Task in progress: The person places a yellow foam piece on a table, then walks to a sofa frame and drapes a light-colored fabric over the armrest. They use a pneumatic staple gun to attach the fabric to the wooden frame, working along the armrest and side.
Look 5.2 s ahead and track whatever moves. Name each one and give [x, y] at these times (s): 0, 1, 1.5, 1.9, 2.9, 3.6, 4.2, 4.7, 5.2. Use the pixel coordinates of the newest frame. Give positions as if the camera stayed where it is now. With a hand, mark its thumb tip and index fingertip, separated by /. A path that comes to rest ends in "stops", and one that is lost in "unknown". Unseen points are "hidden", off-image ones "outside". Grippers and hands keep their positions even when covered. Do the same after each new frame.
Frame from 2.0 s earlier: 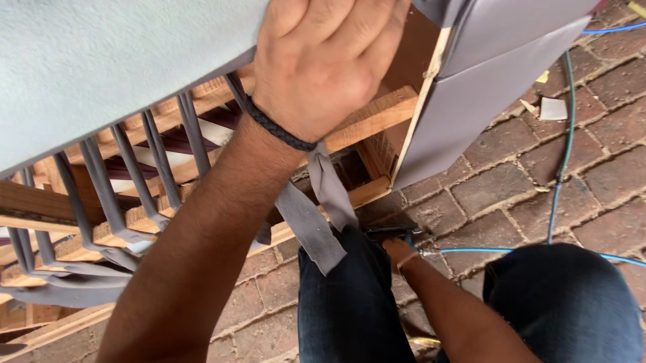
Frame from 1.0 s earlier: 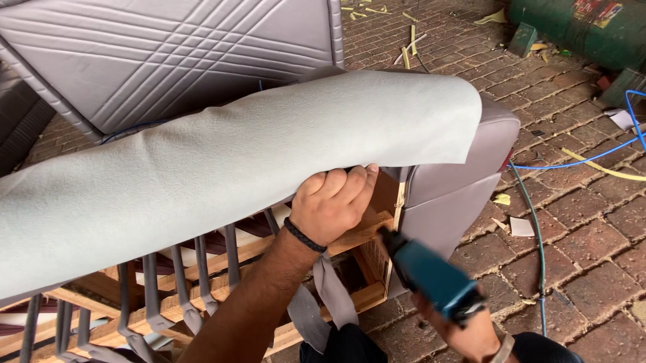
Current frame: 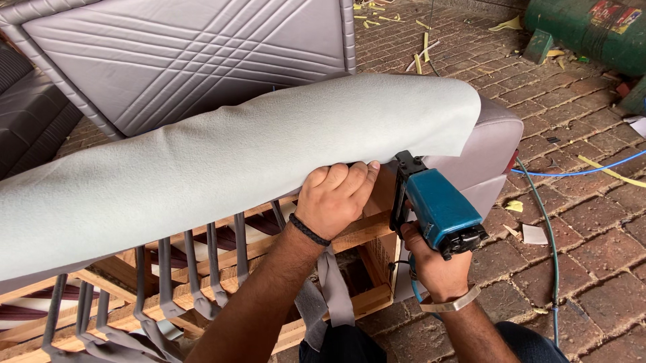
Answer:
teal pneumatic staple gun: [437, 209] [426, 215] [406, 277] [323, 320] [129, 286] [126, 281] [88, 306] [67, 334] outside
pale grey-green fabric sheet: [242, 161] [244, 159] [217, 245] [217, 245] [217, 245] [217, 245] [214, 270] [241, 273] [258, 255]
left hand: [364, 177]/[375, 161] [360, 183]/[360, 184] [339, 264]/[338, 263] outside outside outside [23, 294]/[51, 294] [35, 292]/[52, 287] [30, 277]/[36, 281]
right hand: [405, 229]/[412, 209] [395, 231]/[401, 220] [376, 271]/[383, 261] [315, 349]/[326, 333] [116, 316]/[135, 299] [122, 305]/[149, 268] [68, 339]/[103, 295] outside/[76, 318] outside

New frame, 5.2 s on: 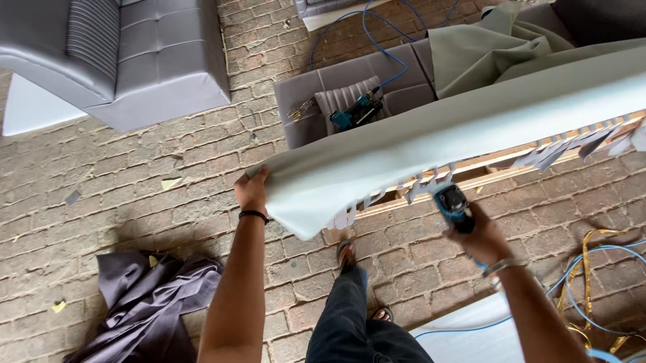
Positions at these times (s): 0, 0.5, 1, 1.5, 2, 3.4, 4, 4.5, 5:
teal pneumatic staple gun: [453, 208] [437, 234] [447, 171] [419, 146] [440, 148] [391, 151] [514, 128] [507, 123] [500, 115]
pale grey-green fabric sheet: [454, 123] [439, 138] [401, 96] [410, 78] [376, 45] [420, 39] [439, 51] [438, 36] [462, 35]
left hand: [265, 167]/[262, 172] [281, 147]/[274, 151] [302, 168]/[266, 133] [340, 187]/[337, 181] [268, 133]/[269, 131] [306, 124]/[306, 130] [448, 129]/[460, 116] [454, 79]/[467, 70] [507, 43]/outside
right hand: [447, 235]/[459, 207] [429, 256]/[446, 228] [426, 202]/[432, 186] [405, 173]/[411, 169] [417, 175]/[423, 161] [382, 178]/[387, 173] [476, 149]/[488, 141] [482, 147]/[492, 131] [475, 139]/[483, 126]

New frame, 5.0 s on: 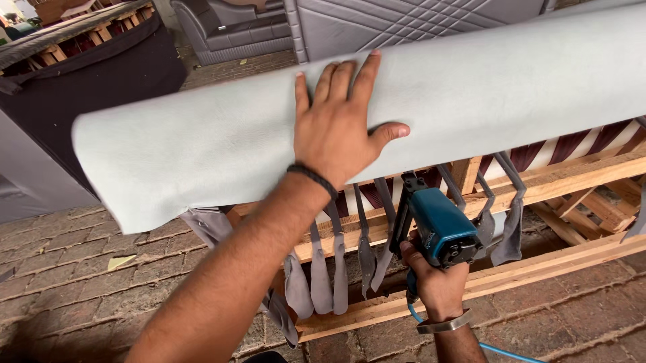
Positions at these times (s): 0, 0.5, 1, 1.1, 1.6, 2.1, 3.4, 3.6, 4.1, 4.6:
teal pneumatic staple gun: [436, 224] [442, 223] [452, 244] [460, 255] [467, 168] [458, 188] [394, 224] [344, 231] [343, 231] [430, 281]
pale grey-green fabric sheet: [363, 116] [392, 126] [394, 124] [390, 122] [393, 109] [385, 110] [351, 124] [337, 123] [346, 124] [345, 137]
left hand: [406, 130]/[368, 58] [406, 83]/[389, 80] [392, 89]/[378, 88] [392, 88]/[388, 84] [386, 165]/[418, 82] [372, 128]/[403, 84] [286, 182]/[289, 98] [286, 178]/[287, 94] [288, 184]/[292, 96] [399, 163]/[428, 94]
right hand: [405, 245]/[417, 233] [408, 243]/[420, 231] [414, 251]/[421, 244] [414, 252]/[419, 246] [417, 165]/[457, 162] [407, 194]/[425, 190] [366, 247]/[379, 228] [322, 259]/[333, 245] [321, 260]/[329, 252] [394, 298]/[401, 296]

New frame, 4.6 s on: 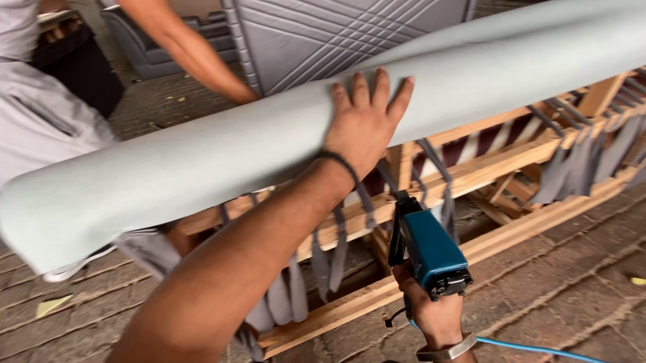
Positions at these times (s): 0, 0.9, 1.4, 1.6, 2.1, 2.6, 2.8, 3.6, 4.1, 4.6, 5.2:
teal pneumatic staple gun: [428, 248] [472, 275] [599, 235] [622, 224] [587, 114] [573, 69] [593, 62] [531, 75] [551, 70] [547, 111] [507, 137]
pale grey-green fabric sheet: [323, 126] [425, 112] [434, 190] [440, 168] [427, 118] [438, 73] [433, 70] [432, 68] [429, 69] [429, 69] [439, 60]
left hand: [380, 144]/[404, 72] [397, 152]/[401, 86] [507, 150]/[461, 145] [514, 126]/[465, 131] [535, 37]/[491, 43] [481, 182]/[505, 156] [418, 132]/[462, 115] [477, 8]/[460, 12] [451, 122]/[466, 104] [468, 108]/[470, 95] [476, 101]/[479, 91]
right hand: [399, 272]/[404, 268] [493, 308]/[491, 265] [572, 260]/[599, 251] [582, 243]/[591, 238] [529, 126]/[552, 124] [519, 82]/[552, 75] [530, 71]/[557, 69] [489, 86]/[515, 87] [505, 87]/[534, 81] [504, 124]/[512, 120] [484, 159]/[489, 152]

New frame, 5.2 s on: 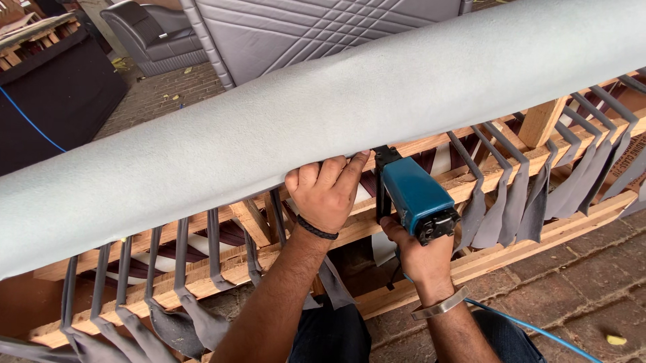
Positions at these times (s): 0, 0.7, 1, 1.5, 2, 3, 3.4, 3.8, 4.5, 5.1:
teal pneumatic staple gun: [414, 197] [444, 200] [439, 194] [443, 191] [443, 189] [443, 192] [455, 197] [447, 241] [473, 258] [602, 353]
pale grey-green fabric sheet: [323, 113] [328, 116] [329, 120] [339, 118] [342, 118] [339, 117] [341, 115] [328, 107] [370, 97] [403, 113]
left hand: [362, 160]/[361, 150] [382, 165]/[391, 147] [384, 158]/[393, 142] [382, 155]/[388, 144] [377, 155]/[390, 144] [384, 150]/[390, 147] [390, 153]/[394, 148] [414, 133]/[412, 54] [424, 133]/[411, 69] [489, 126]/[482, 60]
right hand: [387, 222]/[395, 212] [410, 226]/[422, 215] [412, 221]/[420, 208] [414, 218]/[421, 206] [413, 215]/[421, 207] [416, 220]/[422, 213] [426, 223]/[440, 205] [418, 258]/[428, 247] [453, 279]/[460, 269] outside/[618, 353]

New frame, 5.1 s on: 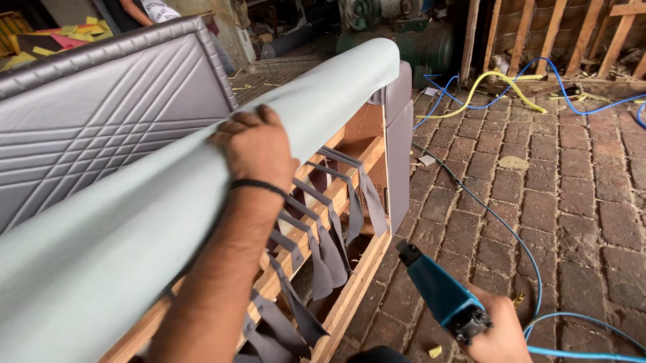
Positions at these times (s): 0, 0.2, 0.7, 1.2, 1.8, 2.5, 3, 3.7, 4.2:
teal pneumatic staple gun: [442, 294] [458, 325] [420, 258] [368, 219] [312, 195] [299, 204] [290, 211] [290, 216] [316, 228]
pale grey-green fabric sheet: [212, 171] [215, 177] [232, 180] [195, 199] [189, 181] [201, 172] [177, 184] [182, 173] [203, 180]
left hand: [288, 159]/[253, 108] [284, 124]/[264, 98] [308, 139]/[297, 127] [299, 136]/[291, 121] [216, 136]/[191, 142] [218, 138]/[196, 140] [217, 228]/[221, 203] [226, 207]/[228, 185] [239, 229]/[239, 212]
right hand: [454, 317]/[450, 288] [472, 335]/[470, 305] [431, 285]/[430, 253] [354, 249]/[363, 228] [305, 226]/[306, 213] [296, 235]/[295, 224] [290, 242]/[291, 237] [286, 247]/[290, 241] [307, 257]/[311, 250]

